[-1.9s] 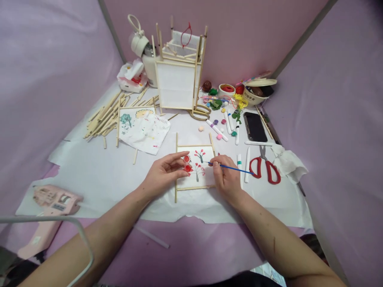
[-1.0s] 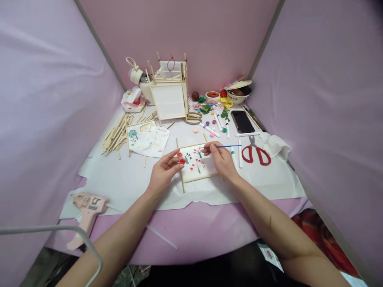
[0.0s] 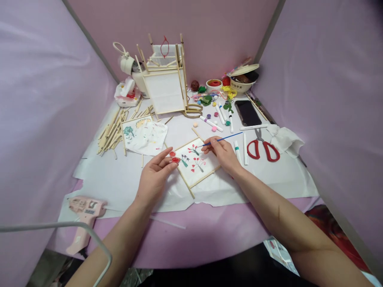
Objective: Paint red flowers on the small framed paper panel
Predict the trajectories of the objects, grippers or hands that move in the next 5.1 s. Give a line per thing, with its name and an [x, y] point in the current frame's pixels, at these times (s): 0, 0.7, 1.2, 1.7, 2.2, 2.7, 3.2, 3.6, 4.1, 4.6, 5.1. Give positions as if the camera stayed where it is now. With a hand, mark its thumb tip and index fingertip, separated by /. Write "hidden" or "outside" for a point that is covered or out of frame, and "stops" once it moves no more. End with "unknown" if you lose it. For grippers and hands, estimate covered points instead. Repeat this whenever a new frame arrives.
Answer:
blue paintbrush: [219, 140] [247, 196] [239, 189] [229, 170] [223, 158] stops
small red paint pot with lid: [175, 158] [195, 168] [196, 169] [192, 164] [182, 156] stops
left hand: [177, 163]/[172, 148] [198, 178]/[194, 156] [198, 175]/[197, 157] [194, 171]/[190, 152] [186, 162]/[179, 146] stops
right hand: [212, 137]/[206, 144] [221, 185]/[214, 187] [213, 177]/[207, 178] unknown

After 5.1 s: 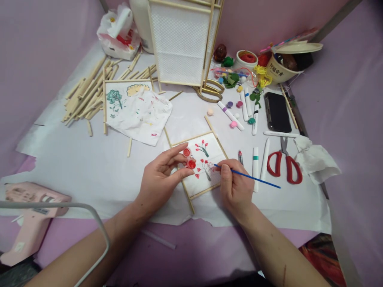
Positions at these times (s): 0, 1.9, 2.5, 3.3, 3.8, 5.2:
blue paintbrush: [244, 175] [327, 260] [275, 234] [258, 180] [251, 173] [248, 172]
small red paint pot with lid: [190, 160] [196, 169] [205, 183] [196, 167] stops
left hand: [194, 171]/[187, 145] [198, 179]/[192, 151] [205, 189]/[212, 170] [200, 177]/[195, 151] stops
right hand: [224, 168]/[217, 169] [275, 227]/[257, 209] [236, 209]/[228, 211] [239, 173]/[228, 176] [234, 168]/[224, 171] [231, 167]/[223, 171]

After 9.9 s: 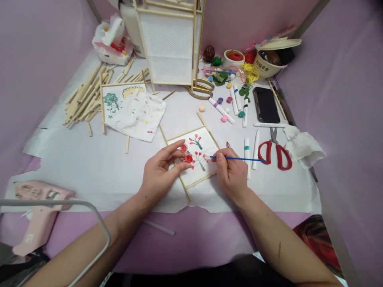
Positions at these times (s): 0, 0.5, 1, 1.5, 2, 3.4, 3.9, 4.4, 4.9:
blue paintbrush: [235, 158] [236, 158] [236, 159] [235, 159] [235, 158] [237, 159] [236, 159] [244, 161] [274, 167]
right hand: [219, 155]/[214, 160] [220, 155]/[214, 159] [221, 155]/[214, 160] [220, 156]/[214, 160] [220, 155]/[214, 159] [222, 156]/[216, 159] [222, 156]/[216, 159] [227, 156]/[219, 158] [254, 159]/[249, 152]

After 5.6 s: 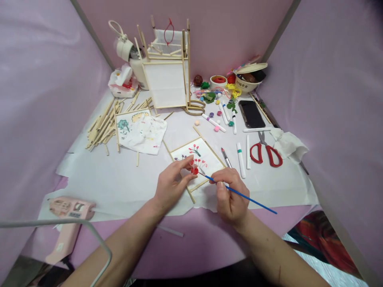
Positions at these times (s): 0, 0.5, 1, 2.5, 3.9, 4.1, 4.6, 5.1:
blue paintbrush: [237, 193] [236, 188] [240, 159] [232, 164] stops
small red paint pot with lid: [194, 168] [197, 171] [189, 161] [186, 159] stops
left hand: [195, 174]/[193, 156] [197, 176]/[201, 160] [192, 169]/[186, 150] [190, 166]/[182, 149] stops
right hand: [220, 185]/[213, 184] [218, 182]/[212, 183] [230, 158]/[223, 161] [217, 161]/[213, 164] stops

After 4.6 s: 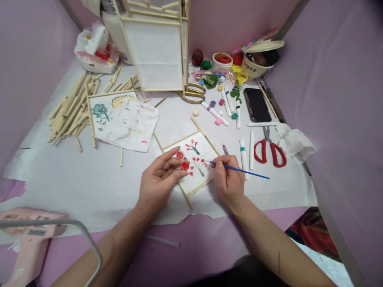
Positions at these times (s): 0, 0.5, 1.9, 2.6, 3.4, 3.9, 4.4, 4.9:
blue paintbrush: [236, 169] [235, 169] [235, 150] [236, 149] [237, 149] [236, 151] [295, 197] [260, 220]
small red paint pot with lid: [183, 162] [183, 161] [183, 161] [183, 161] [183, 162] [183, 161] [185, 165] [196, 176]
left hand: [187, 171]/[178, 149] [188, 171]/[179, 149] [187, 171]/[178, 148] [187, 170]/[178, 148] [187, 170]/[179, 148] [187, 170]/[179, 148] [190, 175]/[181, 150] [199, 186]/[196, 161]
right hand: [219, 164]/[214, 166] [219, 164]/[214, 167] [220, 154]/[218, 159] [220, 153]/[218, 158] [220, 153]/[217, 158] [220, 154]/[217, 159] [266, 177]/[256, 172] [225, 201]/[218, 200]

